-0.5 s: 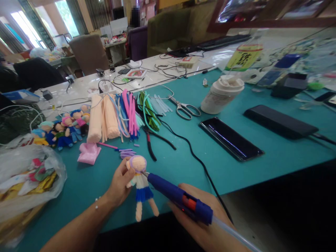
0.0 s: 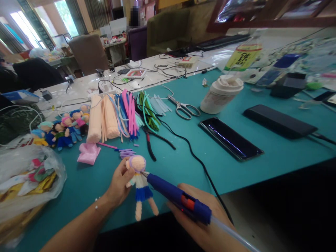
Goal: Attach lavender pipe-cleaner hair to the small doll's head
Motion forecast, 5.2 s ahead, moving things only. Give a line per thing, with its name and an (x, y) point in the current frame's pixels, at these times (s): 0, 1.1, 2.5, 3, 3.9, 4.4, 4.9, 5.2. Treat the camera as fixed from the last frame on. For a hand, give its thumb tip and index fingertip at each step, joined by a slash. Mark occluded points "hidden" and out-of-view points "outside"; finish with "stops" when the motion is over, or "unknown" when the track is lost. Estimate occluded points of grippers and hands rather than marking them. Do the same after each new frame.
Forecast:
small pipe-cleaner doll with white top and blue skirt: (141, 182) (141, 182) (144, 183) (143, 180) (136, 172) (109, 154) (97, 149) (99, 148)
blue hot glue gun: (179, 197) (180, 197) hidden (207, 176) (189, 138) stops
left hand: (136, 166)/(137, 162) (137, 166)/(137, 162) (138, 169)/(139, 162) (137, 166)/(138, 160) (130, 159)/(130, 156) (96, 145)/(101, 144) (85, 142)/(90, 141) (86, 140)/(92, 141)

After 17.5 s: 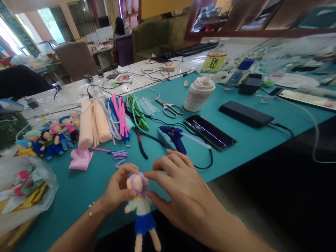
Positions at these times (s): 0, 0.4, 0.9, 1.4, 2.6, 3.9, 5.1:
small pipe-cleaner doll with white top and blue skirt: (141, 204) (140, 204) (142, 204) (142, 204) (143, 211) (144, 197) (142, 202)
short lavender pipe-cleaner piece: (143, 183) (143, 182) (143, 182) (142, 181) (147, 189) (141, 185) (144, 189)
left hand: (134, 195)/(136, 175) (134, 193)/(136, 173) (137, 193)/(137, 174) (139, 194)/(138, 175) (140, 205)/(142, 182) (137, 193)/(138, 175) (139, 196)/(139, 177)
right hand: (147, 183)/(146, 182) (149, 182)/(147, 181) (146, 180)/(147, 182) (146, 180)/(145, 184) (146, 191)/(148, 191) (160, 179)/(152, 178) (161, 180)/(153, 187)

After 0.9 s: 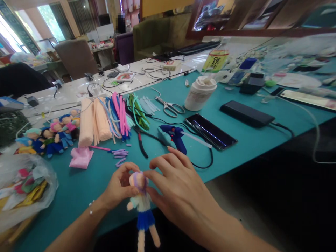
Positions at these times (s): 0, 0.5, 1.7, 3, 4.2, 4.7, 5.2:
small pipe-cleaner doll with white top and blue skirt: (142, 202) (143, 202) (143, 209) (144, 196) (143, 200) (137, 192) (137, 186)
short lavender pipe-cleaner piece: (144, 181) (143, 180) (148, 188) (142, 183) (145, 188) (138, 174) (137, 170)
left hand: (138, 192)/(137, 173) (139, 192)/(138, 174) (141, 204)/(143, 180) (137, 191)/(138, 174) (140, 194)/(140, 176) (134, 175)/(135, 165) (131, 170)/(133, 159)
right hand: (147, 179)/(148, 181) (146, 179)/(145, 183) (146, 189)/(148, 190) (160, 178)/(153, 176) (162, 179)/(154, 185) (174, 173)/(170, 191) (163, 177)/(161, 186)

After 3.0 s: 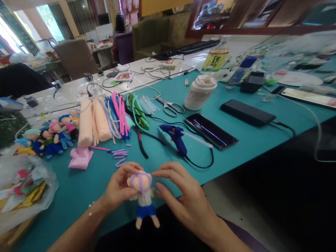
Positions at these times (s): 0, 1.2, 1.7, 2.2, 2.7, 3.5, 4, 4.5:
small pipe-cleaner doll with white top and blue skirt: (144, 197) (143, 201) (137, 193) (136, 187) (126, 169) (133, 174) (129, 175) (131, 177)
blue hot glue gun: (174, 134) (174, 134) (174, 134) (174, 134) (174, 134) (178, 133) (177, 184) (172, 189)
short lavender pipe-cleaner piece: (141, 184) (144, 189) (138, 174) (137, 170) (126, 157) (130, 160) (130, 161) (131, 163)
left hand: (137, 192)/(138, 174) (139, 195)/(139, 176) (133, 176)/(134, 166) (130, 171)/(133, 160) (123, 156)/(130, 150) (125, 162)/(126, 150) (127, 158)/(126, 159) (127, 162)/(126, 160)
right hand: (160, 178)/(152, 177) (161, 180)/(153, 186) (174, 174)/(170, 191) (162, 177)/(161, 187) (178, 158)/(184, 153) (172, 140)/(175, 144) (166, 181)/(165, 185) (164, 187)/(164, 187)

